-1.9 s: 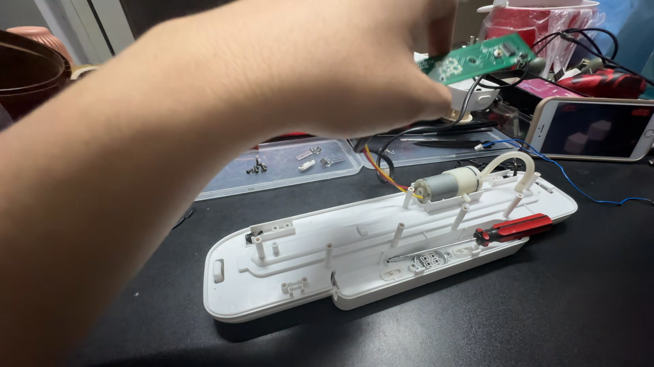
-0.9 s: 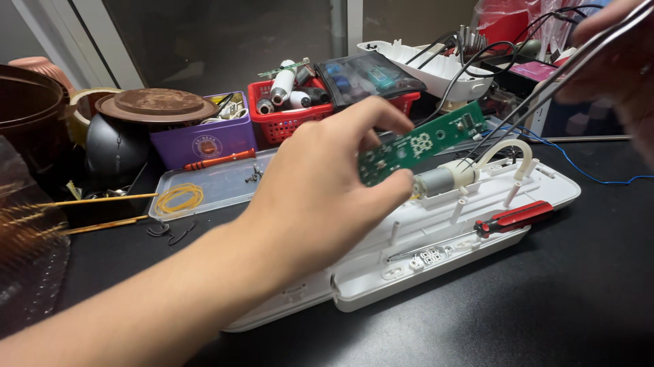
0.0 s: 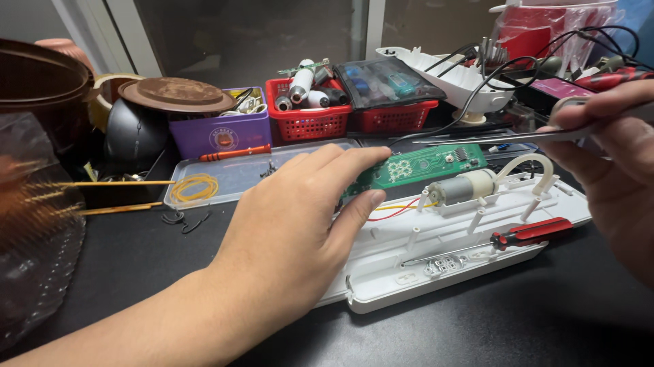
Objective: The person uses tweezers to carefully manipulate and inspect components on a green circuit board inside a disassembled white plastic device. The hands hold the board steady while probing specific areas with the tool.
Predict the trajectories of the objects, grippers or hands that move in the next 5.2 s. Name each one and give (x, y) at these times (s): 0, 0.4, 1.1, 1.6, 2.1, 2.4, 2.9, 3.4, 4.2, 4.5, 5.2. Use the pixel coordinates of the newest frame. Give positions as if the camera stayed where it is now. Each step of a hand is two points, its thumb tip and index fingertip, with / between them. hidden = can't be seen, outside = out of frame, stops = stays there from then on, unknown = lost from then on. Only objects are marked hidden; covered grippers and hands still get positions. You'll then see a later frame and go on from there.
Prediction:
green circuit board: (413, 168) (414, 160) (413, 171) (416, 175) (422, 184) (423, 190) (424, 188) (419, 190) (422, 190) (430, 192) (436, 192)
long metal tweezers: (542, 134) (543, 129) (581, 136) (606, 138) (648, 130) outside outside outside outside outside outside
left hand: (379, 196)/(385, 155) (374, 192)/(377, 156) (377, 199)/(385, 163) (379, 201)/(389, 167) (383, 212)/(391, 171) (383, 214)/(394, 175) (387, 212)/(398, 175) (383, 212)/(392, 175) (383, 216)/(391, 177) (388, 221)/(397, 180) (397, 220)/(405, 183)
right hand: (606, 115)/(591, 110) (623, 114)/(601, 107) (639, 127)/(611, 120) (602, 145)/(650, 78) (590, 143)/(633, 126) (583, 154)/(634, 142) (598, 146)/(649, 130) (603, 146)/outside (604, 160)/outside (610, 168)/outside (621, 156)/outside

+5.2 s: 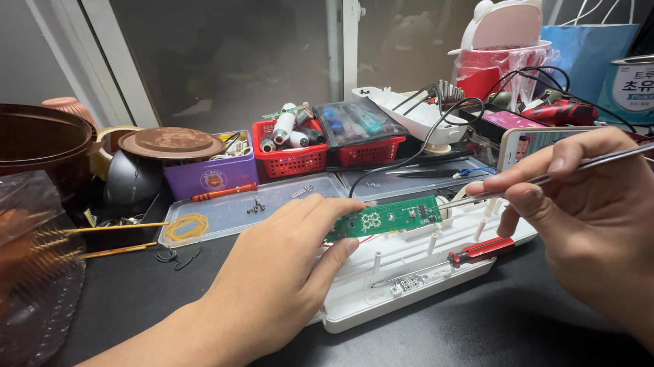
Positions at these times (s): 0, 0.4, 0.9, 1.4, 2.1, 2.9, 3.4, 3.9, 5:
right hand: (516, 182)/(559, 170) (513, 179)/(550, 167) (512, 181)/(549, 168) (513, 182)/(558, 172) (516, 184)/(563, 173) (514, 183)/(555, 173) (516, 183)/(557, 173) (506, 195)/(549, 189) (523, 181)/(570, 178)

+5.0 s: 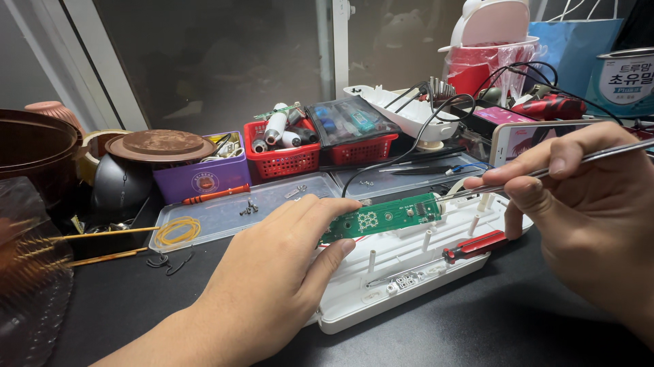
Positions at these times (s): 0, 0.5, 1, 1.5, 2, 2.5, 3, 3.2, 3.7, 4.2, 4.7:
green circuit board: (381, 217) (378, 217) (376, 225) (369, 228) (371, 232) stops
long metal tweezers: (557, 168) (536, 173) (555, 172) (513, 183) (515, 185) (513, 186) (516, 182) (517, 182) (517, 181) (518, 181) (523, 182)
left hand: (349, 243)/(356, 211) (347, 246)/(354, 211) (341, 253)/(353, 215) (336, 256)/(342, 221) (338, 260)/(342, 220) (339, 259)/(343, 221) stops
right hand: (515, 174)/(561, 170) (506, 170)/(546, 168) (500, 186)/(541, 181) (498, 174)/(530, 171) (510, 174)/(517, 178) (504, 176)/(491, 179) (513, 175)/(535, 164) (510, 176)/(536, 165) (518, 177)/(538, 163) (514, 177)/(539, 165) (520, 178)/(547, 165)

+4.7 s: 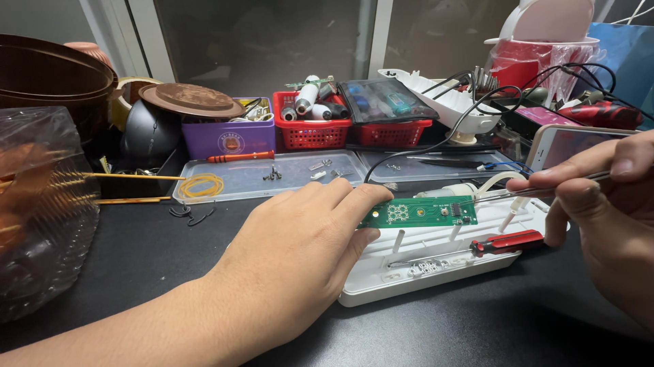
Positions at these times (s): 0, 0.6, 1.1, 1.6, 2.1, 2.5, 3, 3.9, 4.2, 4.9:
right hand: (580, 175)/(616, 164) (586, 172)/(615, 166) (570, 167)/(613, 163) (572, 173)/(622, 166) (578, 166)/(617, 162) (576, 166)/(616, 162) (571, 171)/(614, 168) (569, 171)/(615, 170) (573, 173)/(614, 168) (566, 174)/(609, 167)

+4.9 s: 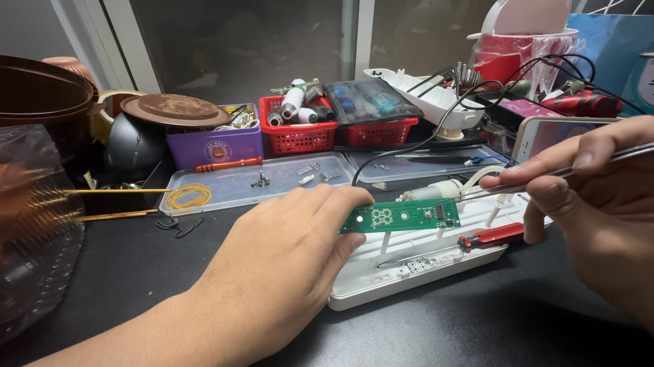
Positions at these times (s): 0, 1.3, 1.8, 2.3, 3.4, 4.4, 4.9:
right hand: (542, 167)/(582, 157) (551, 160)/(592, 158) (543, 168)/(580, 156) (552, 156)/(589, 154) (549, 162)/(587, 159) (557, 165)/(585, 158) (558, 163)/(591, 153)

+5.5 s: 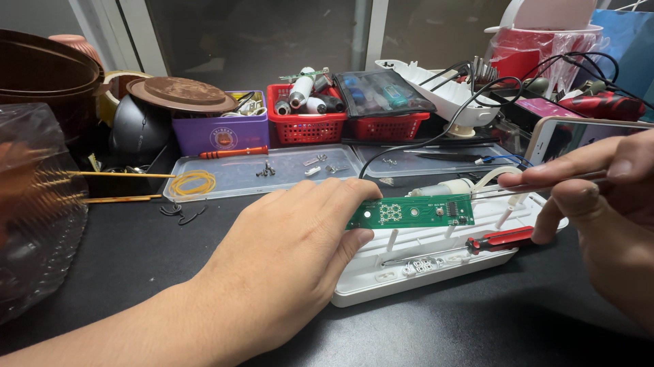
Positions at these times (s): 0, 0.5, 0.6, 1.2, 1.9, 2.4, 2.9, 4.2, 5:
long metal tweezers: (582, 181) (586, 177) (583, 176) (585, 179) (585, 179) (589, 179) (602, 183) (628, 178) (627, 178)
right hand: (581, 176)/(609, 162) (595, 169)/(623, 163) (595, 172)/(620, 163) (588, 173)/(623, 167) (586, 175)/(620, 167) (587, 172)/(620, 168) (581, 178)/(629, 169) (578, 186)/(630, 179) (566, 189)/(616, 183)

